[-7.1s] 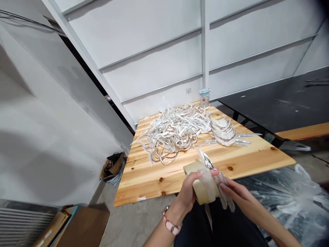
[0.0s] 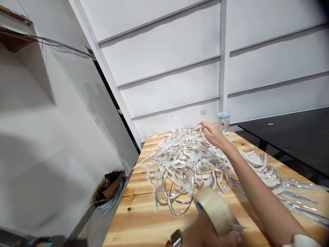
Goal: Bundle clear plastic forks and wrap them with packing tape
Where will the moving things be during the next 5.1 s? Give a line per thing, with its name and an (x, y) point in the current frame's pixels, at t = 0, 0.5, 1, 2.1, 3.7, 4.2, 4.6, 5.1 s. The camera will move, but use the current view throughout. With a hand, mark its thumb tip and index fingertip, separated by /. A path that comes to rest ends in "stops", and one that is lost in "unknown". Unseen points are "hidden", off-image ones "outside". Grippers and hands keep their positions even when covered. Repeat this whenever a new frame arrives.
roll of clear packing tape: (214, 211) (215, 211) (215, 211) (177, 186) (189, 219) stops
bundle of clear plastic forks: hidden hidden hidden (232, 124) outside outside outside outside
left hand: (240, 245)/(240, 228) (240, 246)/(238, 227) outside/(242, 231) (161, 173)/(166, 180) unknown
right hand: (202, 128)/(194, 131) (198, 155)/(201, 155) (194, 152)/(196, 152) (220, 119)/(224, 135) outside outside outside outside

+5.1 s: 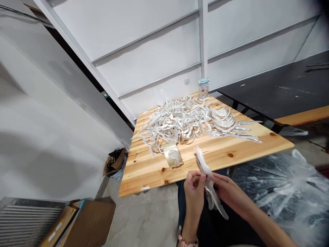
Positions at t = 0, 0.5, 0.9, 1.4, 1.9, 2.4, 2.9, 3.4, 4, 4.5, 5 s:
bundle of clear plastic forks: (209, 181) (211, 181) (212, 180) (216, 191) (215, 194) (220, 188) (217, 184) (216, 186) (213, 183) (217, 177) (214, 180)
left hand: (205, 174)/(204, 177) (212, 181)/(209, 181) (205, 183)/(206, 183) (205, 187)/(212, 186) (207, 188)/(214, 186) (193, 183)/(194, 183) (192, 182)/(193, 182) (186, 182)/(184, 186) (212, 193)/(211, 187) (219, 197)/(214, 177) (214, 188)/(215, 193)
right hand: (210, 175)/(203, 173) (210, 179)/(208, 179) (216, 171)/(211, 173) (215, 182)/(213, 187) (214, 187)/(217, 197) (218, 181)/(221, 190) (216, 179)/(219, 188) (213, 181)/(213, 186) (214, 181)/(212, 183) (217, 176)/(216, 175) (213, 178)/(212, 173)

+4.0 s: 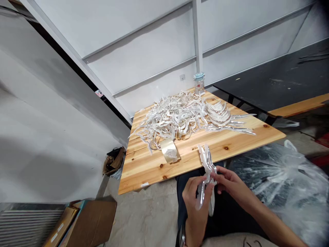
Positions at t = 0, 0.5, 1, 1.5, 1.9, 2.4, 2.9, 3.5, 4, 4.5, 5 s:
bundle of clear plastic forks: (209, 176) (213, 170) (210, 173) (209, 173) (208, 174) (207, 175) (208, 172) (207, 172) (210, 175) (209, 177) (208, 177)
left hand: (208, 185)/(207, 180) (215, 189)/(210, 170) (210, 181)/(211, 185) (211, 184)/(214, 185) (208, 182)/(211, 186) (208, 183)/(211, 186) (209, 184)/(210, 182) (209, 184)/(202, 177) (211, 185)/(207, 184) (210, 182)/(207, 182) (210, 180)/(210, 181)
right hand: (210, 174)/(208, 176) (213, 169)/(212, 169) (209, 171)/(208, 166) (210, 172)/(203, 167) (207, 174)/(201, 175) (209, 171)/(199, 172) (211, 168)/(203, 166) (209, 171)/(203, 168) (207, 175)/(203, 170) stops

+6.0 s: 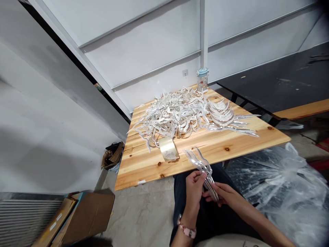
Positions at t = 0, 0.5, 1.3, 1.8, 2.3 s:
roll of clear packing tape: (169, 150) (169, 150) (170, 149) (182, 146) (185, 140)
left hand: (207, 172)/(207, 175) (210, 171)/(212, 175) (169, 151)/(172, 147) (200, 164)/(200, 153) (182, 131)/(188, 133)
right hand: (210, 182)/(204, 187) (206, 177)/(204, 185) (204, 175)/(199, 181) stops

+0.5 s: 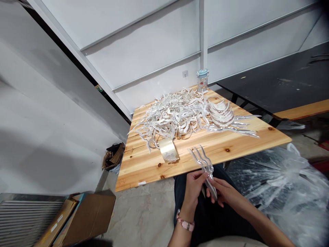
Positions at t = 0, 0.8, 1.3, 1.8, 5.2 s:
roll of clear packing tape: (169, 151) (170, 150) (182, 148) (185, 141) hidden
left hand: (210, 172)/(213, 177) (170, 152)/(172, 148) (200, 165)/(200, 154) (182, 132)/(189, 134) unknown
right hand: (207, 178)/(205, 187) (204, 177)/(199, 182) (204, 179)/(200, 184) (204, 177)/(200, 181) (188, 193)/(187, 193)

